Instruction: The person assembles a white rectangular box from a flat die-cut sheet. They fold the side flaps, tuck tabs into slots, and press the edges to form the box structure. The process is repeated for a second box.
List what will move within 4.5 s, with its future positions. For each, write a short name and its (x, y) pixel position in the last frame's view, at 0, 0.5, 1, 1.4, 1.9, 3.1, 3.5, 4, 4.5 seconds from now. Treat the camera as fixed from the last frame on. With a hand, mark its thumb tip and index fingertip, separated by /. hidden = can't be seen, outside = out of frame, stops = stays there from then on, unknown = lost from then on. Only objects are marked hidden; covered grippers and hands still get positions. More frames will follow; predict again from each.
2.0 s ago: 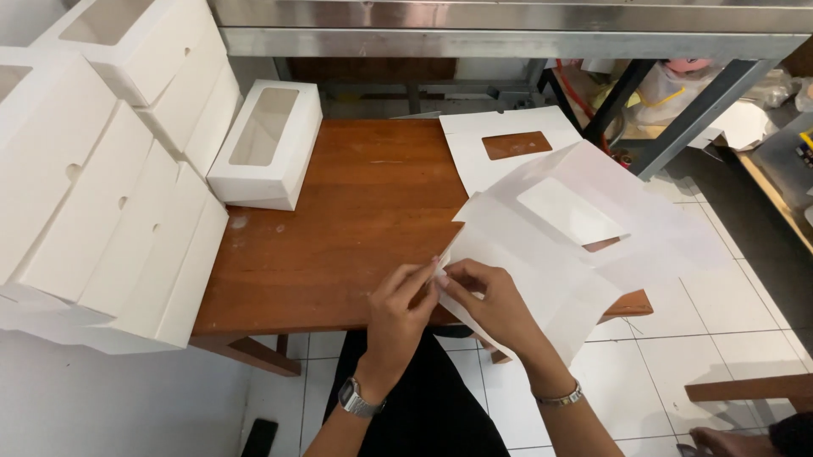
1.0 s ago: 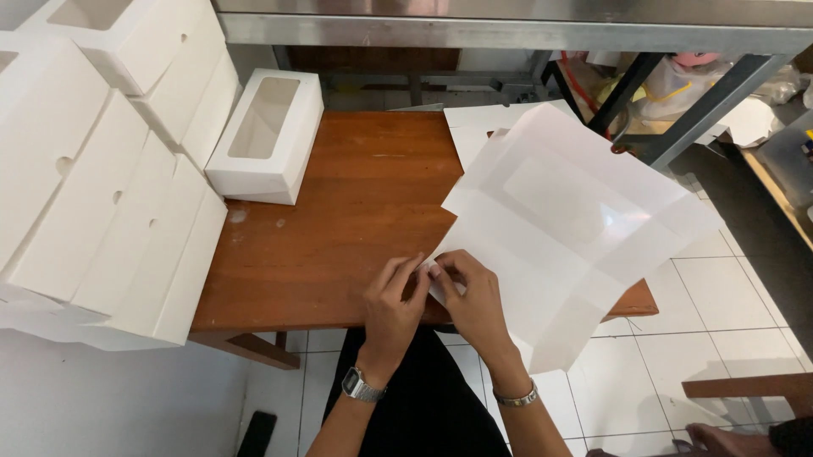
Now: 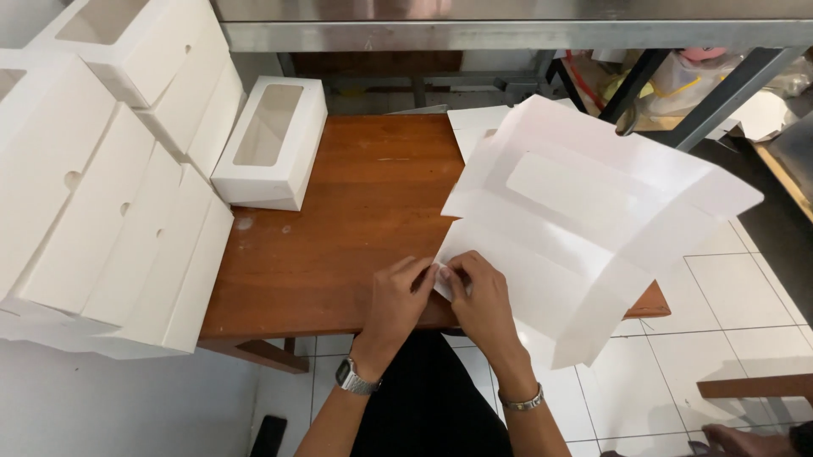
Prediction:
white die-cut window box: (572, 231) (566, 224) (567, 232) (535, 232) (497, 236) (490, 232) (487, 232) (474, 228) (484, 228)
left hand: (439, 265)/(440, 263) (443, 277)/(449, 256) (434, 261)/(439, 259) (419, 252)/(418, 261) (415, 267)/(414, 246) (420, 233)/(424, 221) (426, 228)/(421, 206) (549, 255)/(532, 256) (540, 269)/(526, 262)
right hand: (444, 267)/(442, 273) (446, 273)/(442, 272) (450, 272)/(445, 270) (447, 284)/(442, 280) (613, 294)/(593, 315) (546, 249)/(547, 243) (524, 277)/(541, 248) (538, 278)/(543, 273) (542, 271)/(532, 278)

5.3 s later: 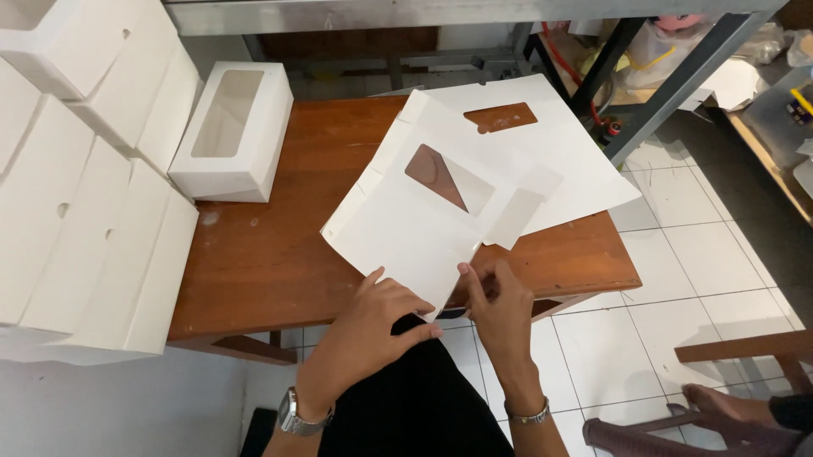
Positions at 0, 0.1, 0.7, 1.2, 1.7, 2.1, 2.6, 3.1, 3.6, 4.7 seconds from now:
white die-cut window box: (432, 206) (430, 205) (435, 207) (433, 203) (376, 178) (373, 184) (369, 198) (399, 173) (430, 151) (426, 184)
left hand: (439, 323)/(430, 324) (432, 314)/(432, 322) (442, 305)/(441, 307) (449, 300)/(446, 305) (457, 283)/(462, 282) (454, 276)/(453, 274) (450, 274)/(448, 277) (452, 272)/(450, 273) (462, 269)/(462, 264) (468, 272)/(461, 270)
right hand: (463, 266)/(475, 288) (460, 272)/(466, 298) (463, 286)/(460, 304) (466, 306)/(459, 314) (485, 280)/(476, 277) (471, 274)/(465, 268) (469, 277)/(464, 276) (469, 274)/(464, 275) (475, 265)/(466, 273) (472, 261)/(469, 282)

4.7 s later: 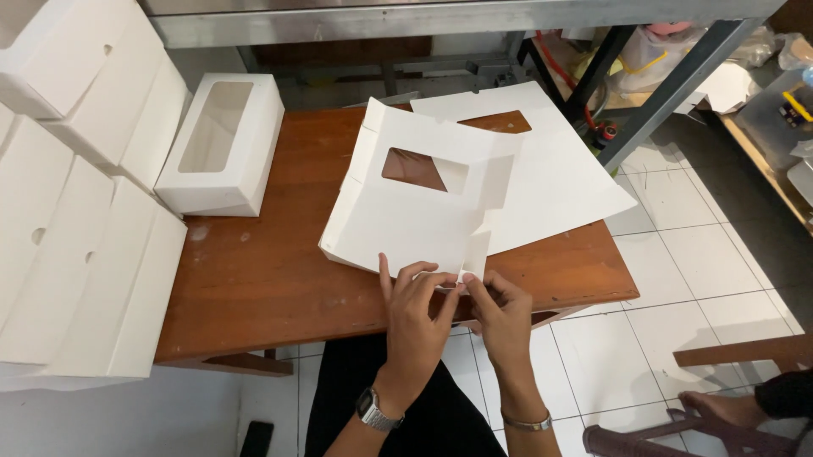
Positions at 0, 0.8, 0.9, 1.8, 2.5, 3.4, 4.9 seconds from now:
white die-cut window box: (419, 197) (445, 160) (447, 158) (425, 163) (415, 171) (453, 207) (428, 334)
left hand: (463, 286)/(456, 284) (457, 296)/(461, 282) (454, 294)/(460, 282) (447, 286)/(450, 273) (449, 288)/(455, 269) (406, 292)/(428, 287) (391, 227)/(391, 199)
right hand: (467, 275)/(465, 295) (465, 286)/(466, 309) (461, 287)/(463, 307) (460, 288)/(455, 289) (461, 284)/(452, 281) (477, 299)/(471, 306) (393, 229)/(391, 230)

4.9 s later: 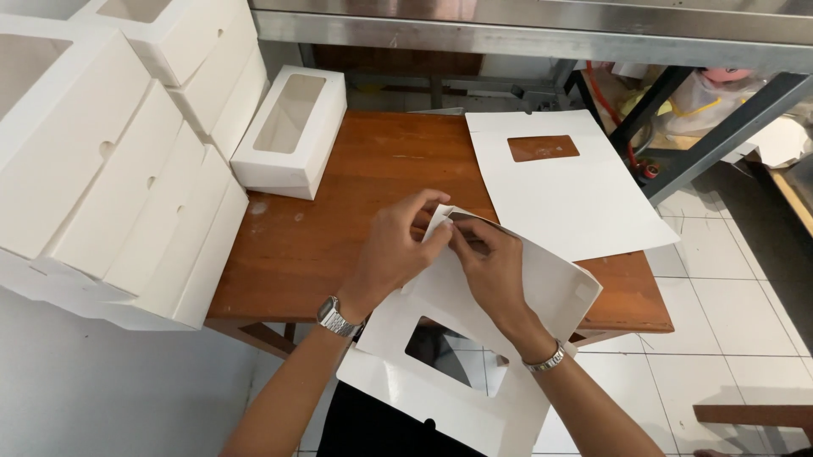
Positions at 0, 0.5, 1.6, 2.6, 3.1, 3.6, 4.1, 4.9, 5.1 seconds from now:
white die-cut window box: (467, 330) (458, 330) (466, 324) (466, 321) (466, 319) (446, 283) (482, 239) (483, 220) (483, 220)
left hand: (448, 225)/(452, 199) (451, 211)/(448, 197) (451, 220)/(457, 206) (462, 204)/(457, 204) (456, 206)/(450, 207) (438, 187)/(435, 187) (407, 169)/(410, 167) (449, 270)/(419, 240) (429, 268)/(428, 245)
right hand: (446, 227)/(443, 229) (448, 224)/(442, 227) (459, 216)/(455, 217) (461, 212)/(453, 208) (454, 221)/(448, 217) (539, 234)/(548, 221) (580, 281)/(576, 260) (542, 245)/(537, 229) (541, 247)/(529, 232)

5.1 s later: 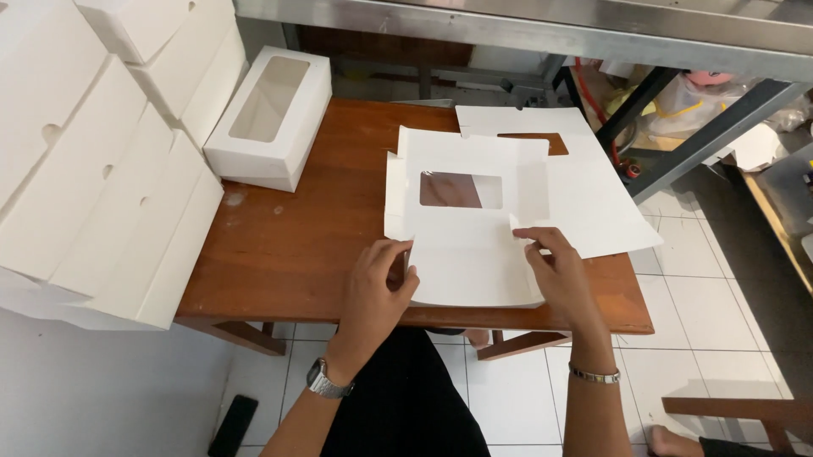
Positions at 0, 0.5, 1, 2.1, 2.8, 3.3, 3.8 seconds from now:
white die-cut window box: (470, 220) (467, 217) (465, 222) (486, 219) (476, 259) (459, 222) (456, 217)
left hand: (413, 269)/(413, 244) (399, 259)/(393, 237) (385, 232)/(377, 227) (414, 220)/(402, 219) (417, 250)/(410, 228) (437, 255)/(396, 254) (432, 256)/(401, 270)
right hand: (529, 248)/(517, 232) (531, 263)/(532, 221) (535, 266)/(540, 226) (528, 244)/(525, 245) (546, 238)/(530, 261) (423, 328)/(432, 269) (456, 300)/(441, 295)

